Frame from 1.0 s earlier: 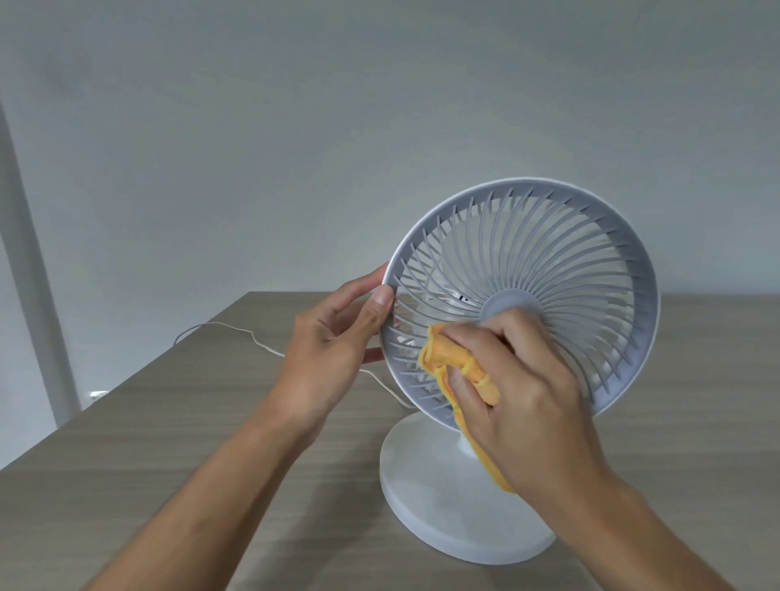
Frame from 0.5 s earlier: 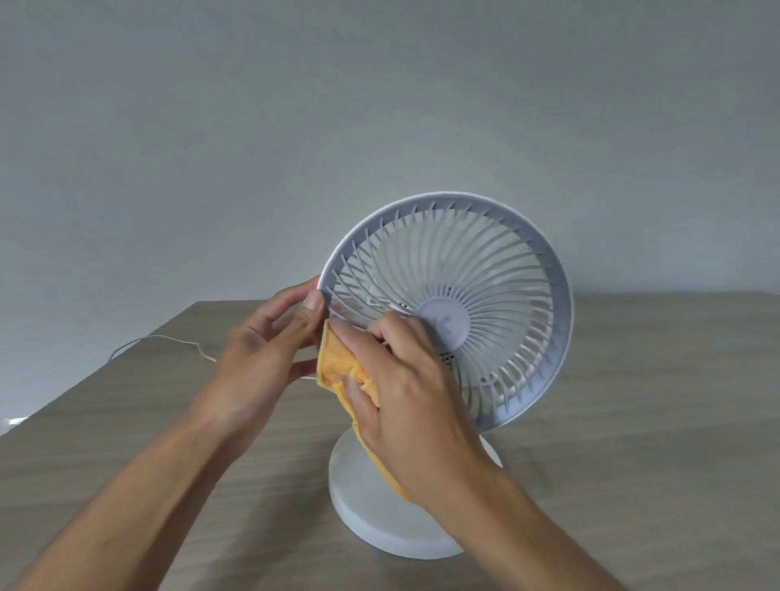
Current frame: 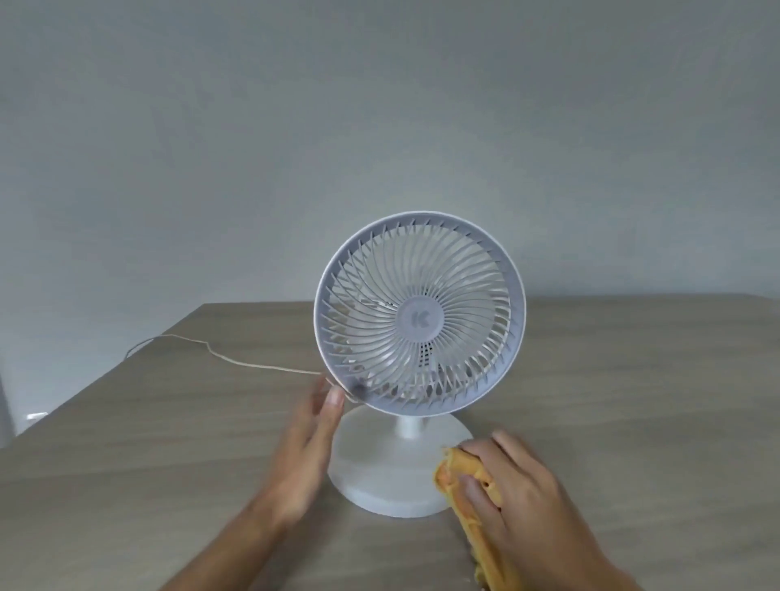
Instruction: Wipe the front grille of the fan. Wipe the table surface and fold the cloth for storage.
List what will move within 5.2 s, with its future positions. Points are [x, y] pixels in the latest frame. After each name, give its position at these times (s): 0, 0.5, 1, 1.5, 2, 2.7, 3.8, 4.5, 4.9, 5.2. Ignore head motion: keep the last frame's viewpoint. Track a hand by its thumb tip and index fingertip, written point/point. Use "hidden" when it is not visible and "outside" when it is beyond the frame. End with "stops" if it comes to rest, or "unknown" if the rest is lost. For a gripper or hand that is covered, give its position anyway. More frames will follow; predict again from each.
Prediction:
yellow-orange cleaning cloth: [468, 497] [460, 523] [486, 534] [320, 573] [373, 577] outside [308, 530] [259, 427] outside outside
left hand: [341, 389]/[351, 371] [347, 444]/[347, 432] [333, 433]/[350, 435] [314, 419]/[341, 428] [286, 437]/[315, 446] [239, 466]/[293, 483] [279, 405]/[293, 402] [188, 286]/[187, 300] [173, 540]/[165, 556] outside
right hand: [465, 471]/[456, 455] [460, 529]/[454, 526] [505, 540]/[467, 506] outside/[318, 542] outside/[365, 534] outside [341, 365]/[353, 356] [325, 311]/[342, 311] [364, 575]/[394, 562] outside

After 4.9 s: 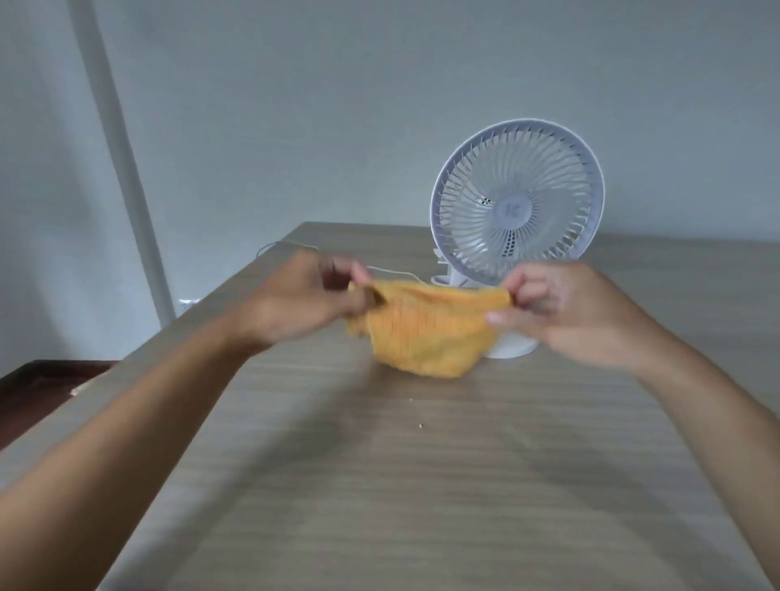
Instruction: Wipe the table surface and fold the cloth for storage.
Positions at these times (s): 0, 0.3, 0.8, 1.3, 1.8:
yellow-orange cleaning cloth: [429, 327] [426, 460] [425, 412] [432, 411] [349, 419]
left hand: [376, 299]/[373, 306] [352, 468]/[352, 468] [389, 362]/[377, 350] [448, 402]/[424, 357] [366, 414]/[348, 366]
right hand: [482, 323]/[500, 317] [499, 509]/[512, 490] [471, 377]/[478, 368] [457, 388]/[455, 369] [379, 393]/[386, 371]

